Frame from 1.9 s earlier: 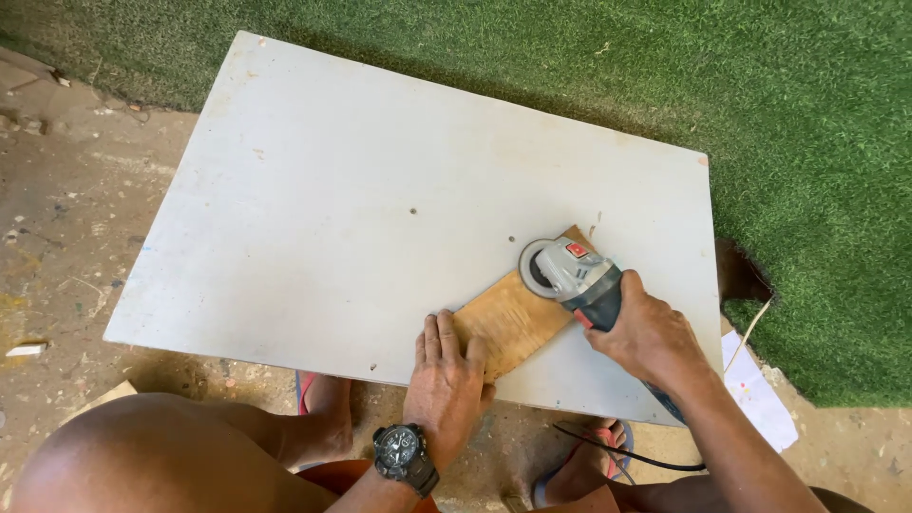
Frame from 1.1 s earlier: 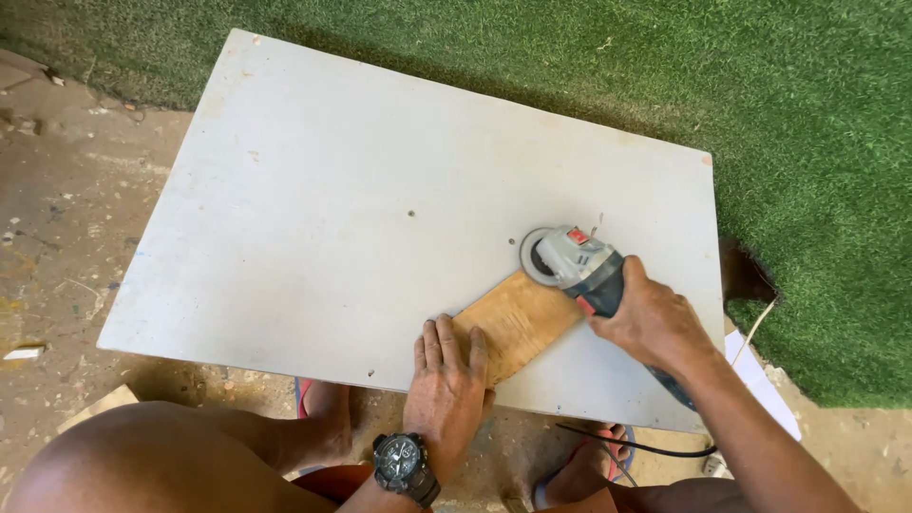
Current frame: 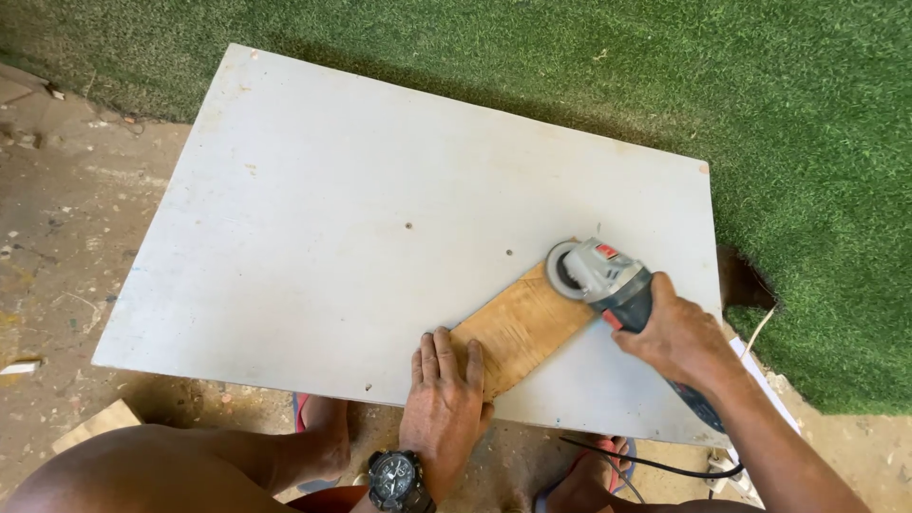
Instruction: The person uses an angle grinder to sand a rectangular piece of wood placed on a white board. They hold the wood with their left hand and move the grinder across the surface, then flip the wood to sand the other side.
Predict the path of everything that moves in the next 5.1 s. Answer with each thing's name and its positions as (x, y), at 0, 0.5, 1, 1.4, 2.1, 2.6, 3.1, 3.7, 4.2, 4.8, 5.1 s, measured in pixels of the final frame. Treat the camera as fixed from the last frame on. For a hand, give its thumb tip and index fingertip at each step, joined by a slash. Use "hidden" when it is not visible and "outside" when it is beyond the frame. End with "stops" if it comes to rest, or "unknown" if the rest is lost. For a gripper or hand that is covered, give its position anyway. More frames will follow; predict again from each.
angle grinder: (623, 291) (651, 264) (645, 296) (648, 278) (642, 311) (634, 318) (637, 322) (629, 268) (639, 265) (634, 273) (643, 266)
left hand: (490, 406)/(471, 338) (492, 406)/(471, 339) (501, 417)/(474, 345) (496, 419)/(477, 346) (496, 420)/(476, 346) (499, 423)/(477, 348) (498, 423)/(476, 347) (497, 422)/(471, 360) stops
right hand: (613, 340)/(646, 297) (634, 303)/(677, 280) (628, 342)/(666, 310) (629, 322)/(669, 293) (626, 356)/(666, 325) (620, 362)/(658, 331) (622, 365)/(660, 330) (612, 315)/(651, 279) (625, 310)/(663, 279) (621, 323)/(654, 287) (626, 313)/(664, 281)

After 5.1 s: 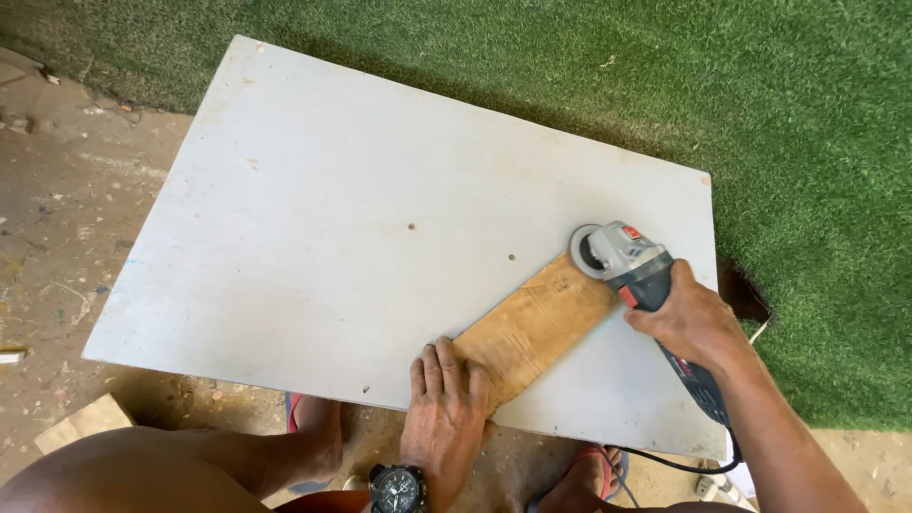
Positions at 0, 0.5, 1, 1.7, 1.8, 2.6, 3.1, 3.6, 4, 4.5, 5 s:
angle grinder: (643, 272) (628, 293) (627, 275) (644, 268) (629, 280) (641, 262) (646, 262) (650, 297) (629, 332) (629, 349) (627, 350)
right hand: (625, 318)/(663, 288) (614, 335)/(651, 297) (613, 319)/(650, 282) (630, 315)/(669, 283) (617, 327)/(653, 289) (633, 305)/(670, 274) (633, 308)/(673, 279) (633, 340)/(673, 307) (617, 374)/(656, 343) (617, 390)/(653, 358) (614, 391)/(650, 357)

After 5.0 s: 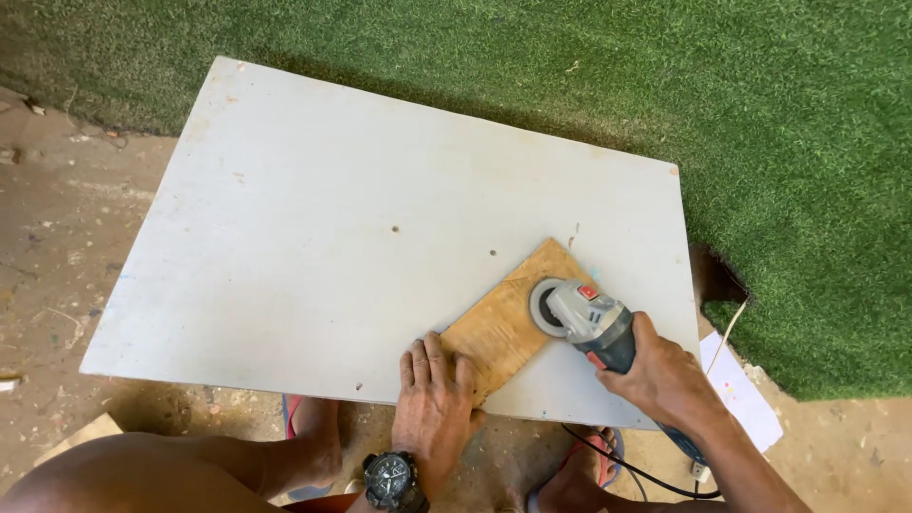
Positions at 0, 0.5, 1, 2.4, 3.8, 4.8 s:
angle grinder: (607, 335) (733, 301) (743, 357) (643, 340) (637, 324) (632, 329)
rectangular wooden plank: (507, 321) (522, 328) (487, 295) (510, 313) (507, 310) (500, 307)
left hand: (480, 414)/(456, 359) (489, 422)/(476, 364) (401, 327)/(441, 340) (471, 386)/(444, 309) (472, 387)/(447, 335) (465, 382)/(443, 331)
right hand: (596, 374)/(629, 341) (690, 322)/(724, 297) (711, 374)/(698, 373) (621, 375)/(669, 359) (621, 362)/(664, 333) (614, 369)/(653, 335)

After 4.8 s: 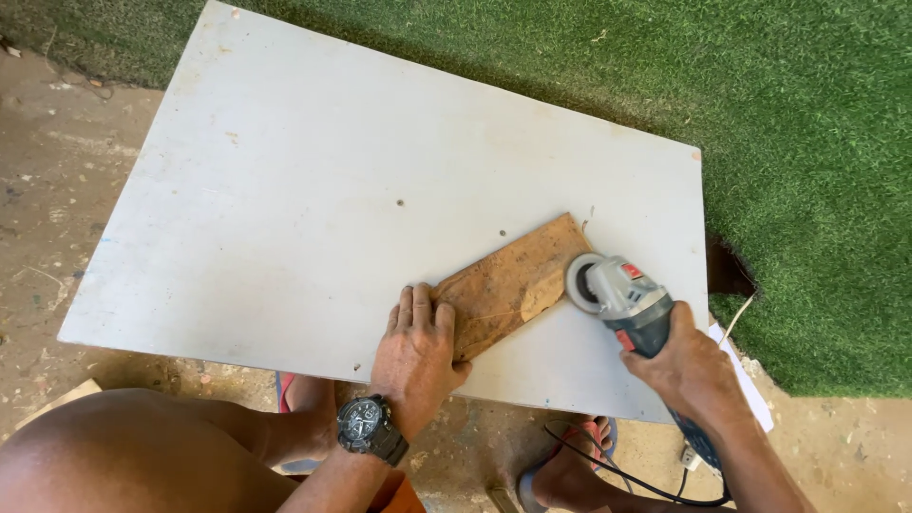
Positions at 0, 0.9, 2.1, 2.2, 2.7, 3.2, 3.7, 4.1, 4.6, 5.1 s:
angle grinder: (641, 318) (649, 307) (648, 299) (654, 291) (690, 277) (661, 310) (699, 299) (630, 308) (600, 298) (629, 306)
left hand: (465, 364)/(444, 312) (465, 363)/(444, 313) (466, 364)/(445, 316) (465, 365)/(442, 315) (469, 363)/(445, 309) (462, 367)/(441, 315) (463, 364)/(439, 314) (471, 367)/(448, 313) (473, 368)/(448, 329) (472, 364)/(448, 332)
right hand: (620, 358)/(662, 324) (628, 345)/(670, 317) (628, 337)/(669, 311) (634, 330)/(677, 309) (665, 315)/(708, 298) (643, 347)/(683, 324) (668, 336)/(715, 313) (613, 348)/(657, 327) (585, 342)/(624, 299) (610, 348)/(654, 315)

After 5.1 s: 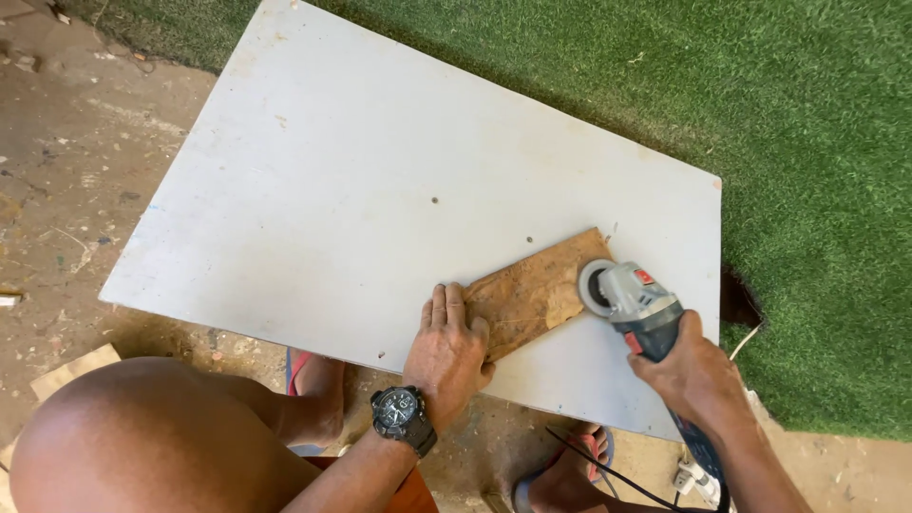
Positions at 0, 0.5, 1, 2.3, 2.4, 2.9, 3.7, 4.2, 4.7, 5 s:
angle grinder: (650, 321) (617, 314) (598, 315) (620, 271) (638, 264) (612, 279) (648, 267) (615, 280) (684, 272) (657, 286)
right hand: (629, 359)/(673, 331) (602, 355)/(639, 314) (585, 355)/(625, 317) (601, 316)/(645, 275) (615, 302)/(659, 282) (596, 321)/(635, 289) (627, 307)/(667, 282) (601, 320)/(639, 290) (660, 309)/(700, 293) (635, 326)/(675, 309)

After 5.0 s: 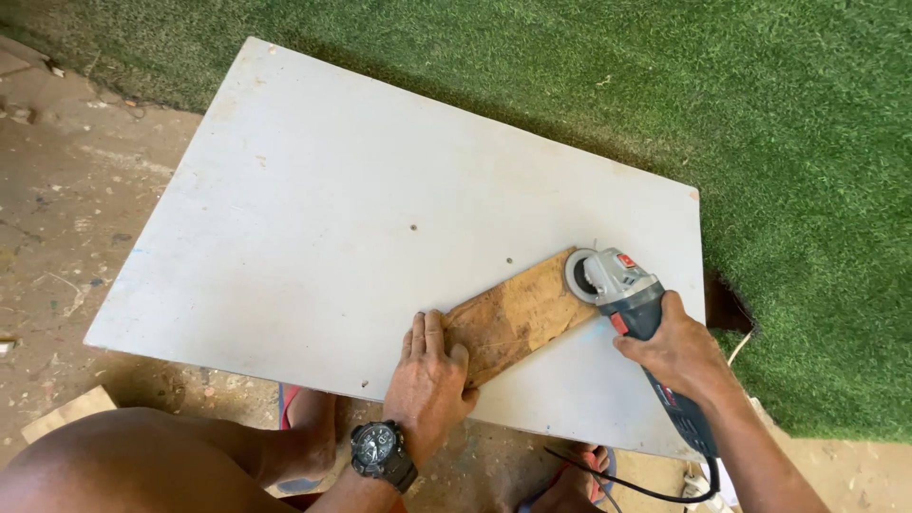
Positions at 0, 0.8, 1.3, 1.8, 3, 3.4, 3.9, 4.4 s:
angle grinder: (634, 301) (612, 307) (634, 315) (615, 329) (648, 298) (615, 303) (634, 282) (622, 280)
right hand: (615, 341)/(654, 322) (596, 351)/(631, 312) (616, 356)/(657, 334) (599, 370)/(634, 334) (628, 335)/(670, 319) (601, 346)/(637, 308) (615, 324)/(653, 302) (604, 327)/(640, 291)

